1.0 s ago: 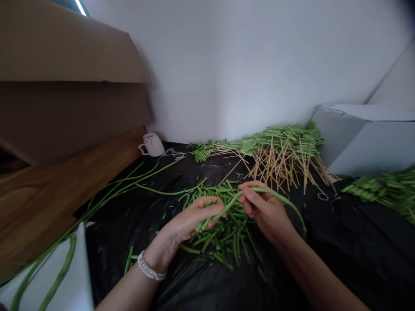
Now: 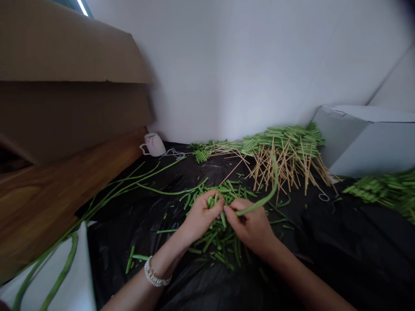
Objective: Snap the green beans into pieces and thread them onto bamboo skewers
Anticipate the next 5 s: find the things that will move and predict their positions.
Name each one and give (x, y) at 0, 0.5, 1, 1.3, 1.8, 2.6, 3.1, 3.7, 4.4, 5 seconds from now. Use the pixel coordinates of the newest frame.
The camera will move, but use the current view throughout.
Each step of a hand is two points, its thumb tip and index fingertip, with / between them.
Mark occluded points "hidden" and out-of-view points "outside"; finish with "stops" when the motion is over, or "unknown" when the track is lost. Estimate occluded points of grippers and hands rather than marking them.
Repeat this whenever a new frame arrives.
long green bean: (266, 200) (258, 229) (270, 214) (255, 188) (261, 189) (274, 209) (285, 215) (267, 215) (246, 194) (242, 184)
handful of snapped bean pieces: (213, 203) (208, 206) (206, 220) (203, 212) (207, 217) (216, 212) (213, 213) (215, 206) (205, 212) (216, 210)
left hand: (226, 200)/(222, 208) (222, 193)/(213, 204) (227, 204)/(217, 214) (219, 196)/(213, 205) (228, 203)/(225, 211) (238, 229)/(225, 224) (234, 218)/(228, 222) (235, 213)/(227, 209) (228, 204)/(222, 210) (235, 214)/(231, 220)
right hand: (227, 209)/(233, 223) (226, 206)/(228, 216) (233, 197)/(237, 205) (245, 188)/(246, 190) (234, 197)/(237, 203) (225, 210)/(237, 226) (227, 205)/(234, 226) (229, 199)/(235, 229) (233, 196)/(235, 206) (226, 202)/(234, 220)

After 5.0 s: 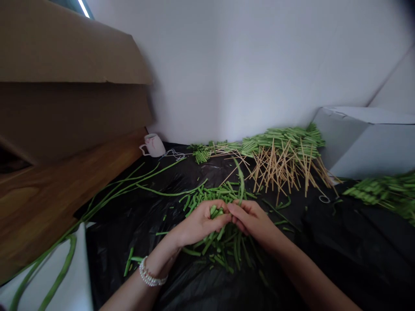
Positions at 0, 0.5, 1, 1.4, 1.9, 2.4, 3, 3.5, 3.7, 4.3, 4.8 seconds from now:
long green bean: (241, 186) (250, 195) (238, 203) (230, 207) (220, 210) (224, 203) (216, 214) (216, 216) (220, 211) hidden hidden
handful of snapped bean pieces: (215, 212) (210, 220) (208, 217) (210, 216) (196, 205) (203, 198) (207, 205) (210, 203) (207, 204) (197, 195) hidden
left hand: (235, 216)/(230, 222) (223, 205)/(219, 215) (231, 211)/(231, 215) (231, 224)/(222, 224) (210, 188)/(204, 197) (221, 196)/(215, 199) (223, 197)/(217, 203) (225, 203)/(218, 206) (221, 200)/(217, 204) (211, 192)/(209, 194) (188, 184)/(194, 181)
right hand: (225, 204)/(233, 222) (233, 201)/(238, 222) (216, 237)/(235, 258) (227, 210)/(235, 229) (226, 208)/(229, 212) (226, 206)/(224, 209) (222, 222)/(215, 223) (224, 226)/(215, 224) (227, 217)/(223, 223) (250, 184)/(245, 189) (263, 183)/(259, 179)

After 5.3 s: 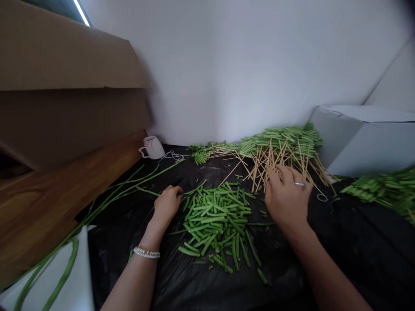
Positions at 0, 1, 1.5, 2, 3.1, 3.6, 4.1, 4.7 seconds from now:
long green bean: (178, 195) (252, 182) (238, 190) (251, 191) (254, 225) (249, 210) (260, 208) (264, 202)
left hand: (181, 195)/(183, 195) (213, 201)/(218, 192) (221, 205)/(223, 200) (226, 209)/(227, 204) (237, 222)/(233, 209) (229, 211)/(230, 210) (233, 216)/(228, 224) (230, 212)/(228, 217)
right hand: (270, 180)/(269, 170) (247, 193)/(244, 191) (250, 185)/(250, 184) (239, 194)/(242, 196) (223, 221)/(222, 229) (225, 217)/(231, 223) (233, 203)/(244, 218) (232, 200)/(236, 222)

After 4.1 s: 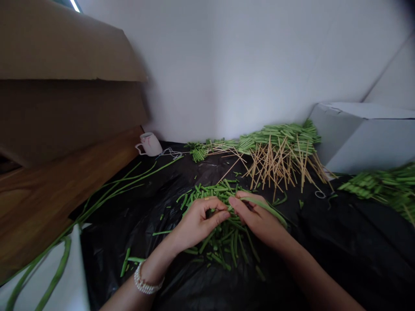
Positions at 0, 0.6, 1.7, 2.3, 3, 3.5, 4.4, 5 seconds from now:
long green bean: (259, 204) (263, 199) (286, 188) (266, 197) (239, 198) (232, 191) (246, 195) (232, 195)
left hand: (231, 214)/(226, 221) (228, 209)/(226, 215) (229, 208)/(227, 223) (231, 213)/(226, 219) (228, 210)/(227, 214) (228, 219)/(224, 221) (226, 208)/(221, 213) (230, 214)/(227, 212)
right hand: (231, 200)/(242, 215) (230, 197)/(234, 219) (225, 203)/(232, 221) (229, 199)/(233, 221) (212, 234)/(232, 245) (223, 204)/(237, 232) (229, 198)/(230, 220) (210, 231)/(221, 248)

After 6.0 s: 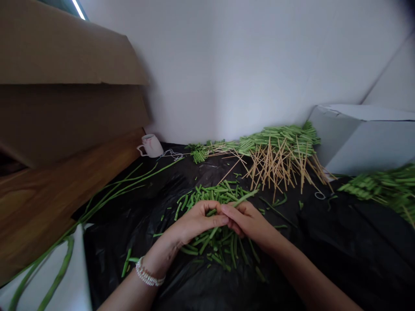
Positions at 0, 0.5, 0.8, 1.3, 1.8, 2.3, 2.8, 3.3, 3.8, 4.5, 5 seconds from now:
long green bean: (239, 202) (238, 202) (239, 201) (230, 212) (234, 197) (223, 212) (226, 207) hidden hidden hidden hidden
bunch of long green beans: (85, 217) (85, 217) (85, 217) (85, 217) (85, 217) (85, 217) (85, 217) (85, 217) (85, 217) (110, 191) (116, 188)
left hand: (232, 220)/(224, 223) (234, 225)/(235, 229) (231, 213)/(230, 224) (225, 206)/(225, 210) (222, 203)/(222, 211) (225, 207)/(222, 220) (225, 210)/(225, 217) (192, 178)/(195, 178) (193, 180)/(198, 179) (118, 196)/(122, 197) (126, 185)/(123, 179)
right hand: (221, 203)/(230, 225) (219, 208)/(229, 225) (225, 200)/(230, 221) (212, 229)/(227, 244) (237, 198)/(228, 197) (227, 211)/(226, 219) (226, 205)/(233, 222) (249, 184)/(248, 191) (253, 183)/(253, 189) (251, 184)/(251, 191) (249, 184)/(249, 192)

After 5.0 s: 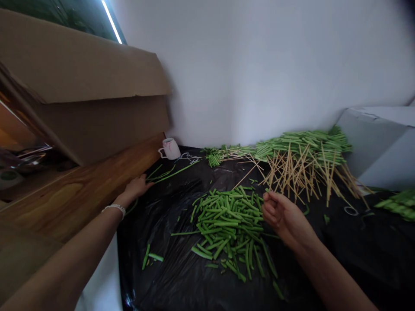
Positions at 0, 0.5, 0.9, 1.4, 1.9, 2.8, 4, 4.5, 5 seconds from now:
bunch of long green beans: (141, 185) (137, 188) (115, 179) (150, 93) (215, 159) (211, 181) stops
long green bean: hidden hidden hidden hidden hidden (407, 192) (319, 183) (346, 211) (319, 209)
left hand: (149, 183)/(147, 178) (143, 191)/(140, 190) (116, 170)/(119, 170) (155, 91)/(167, 85) (221, 133)/(226, 125) outside (251, 191)/(250, 204) (253, 204)/(253, 214) (256, 204)/(255, 218)
right hand: (267, 192)/(268, 199) (265, 192)/(264, 201) (265, 193)/(263, 201) (265, 193)/(261, 203) (262, 194)/(259, 204) (252, 197)/(252, 201) (289, 180)/(280, 187) (250, 200)/(253, 201) (264, 198)/(265, 210)

